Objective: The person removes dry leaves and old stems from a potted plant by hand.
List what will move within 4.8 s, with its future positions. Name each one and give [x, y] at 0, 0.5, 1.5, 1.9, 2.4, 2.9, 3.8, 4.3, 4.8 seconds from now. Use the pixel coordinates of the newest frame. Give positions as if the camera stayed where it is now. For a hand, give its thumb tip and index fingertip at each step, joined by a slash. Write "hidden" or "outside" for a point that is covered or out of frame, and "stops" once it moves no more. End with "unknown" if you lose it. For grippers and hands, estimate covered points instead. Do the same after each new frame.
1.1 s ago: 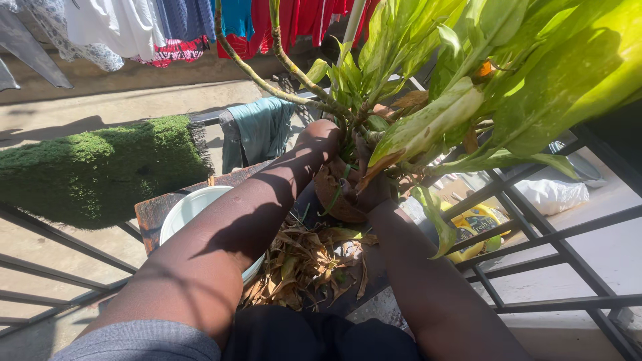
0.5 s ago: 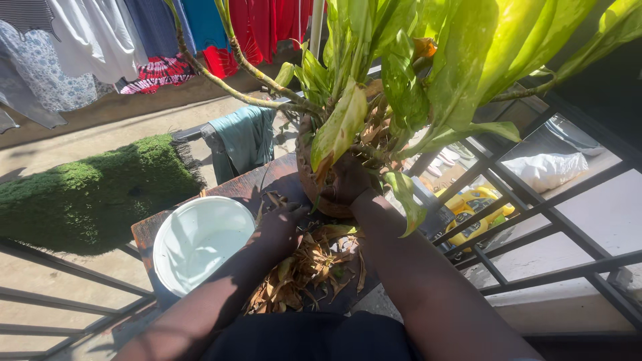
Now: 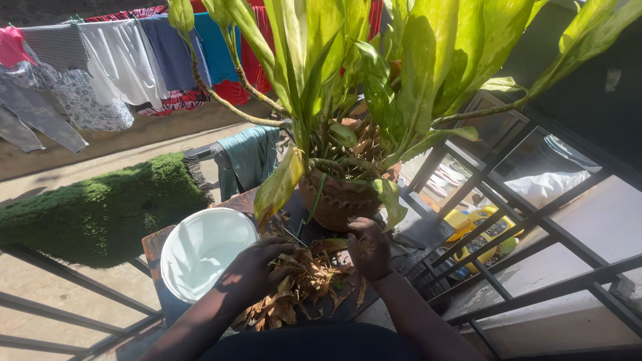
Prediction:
leafy plant in terracotta pot: [346, 165] [346, 165] [345, 163] [341, 165] [330, 172] [336, 172] [342, 151] [346, 165] [345, 152]
left hand: [291, 270]/[296, 248] [374, 283]/[381, 251] [380, 185]/[372, 173] [391, 201]/[380, 187] [326, 216]/[313, 207] [322, 186]/[309, 177] [336, 177]/[319, 161] [336, 184]/[323, 175] [319, 188]/[309, 181]
right hand: [351, 236]/[353, 225] [406, 207]/[405, 195] [363, 170]/[359, 152] [356, 179]/[353, 158] [354, 163]/[351, 155] [351, 158]/[349, 150] [356, 162]/[355, 144] [348, 151]/[348, 138] [356, 160]/[354, 152]

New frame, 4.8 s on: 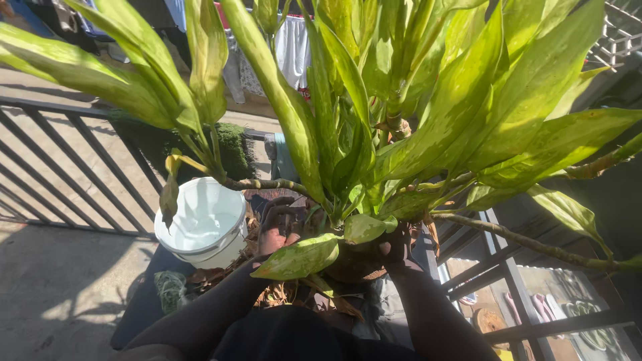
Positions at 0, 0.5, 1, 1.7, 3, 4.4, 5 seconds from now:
leafy plant in terracotta pot: [356, 211] [361, 231] stops
pile of dry brown leaves: [281, 291] [281, 291] [281, 291] [281, 291] [256, 304] [255, 301] [270, 307]
wilted yellow leaf with brown tip: [170, 193] [170, 193] [189, 197] [203, 257] [204, 300] stops
left hand: [302, 228]/[295, 215] [189, 263]/[189, 246] [211, 196]/[185, 158] [201, 232]/[209, 231] [183, 328]/[185, 319] [242, 329]/[241, 324] [235, 330]/[230, 323]
right hand: [377, 225]/[381, 217] [368, 305]/[373, 305] [227, 201]/[230, 173] [202, 222]/[200, 214] outside/[262, 349] [263, 332]/[255, 315] [294, 285]/[305, 270]

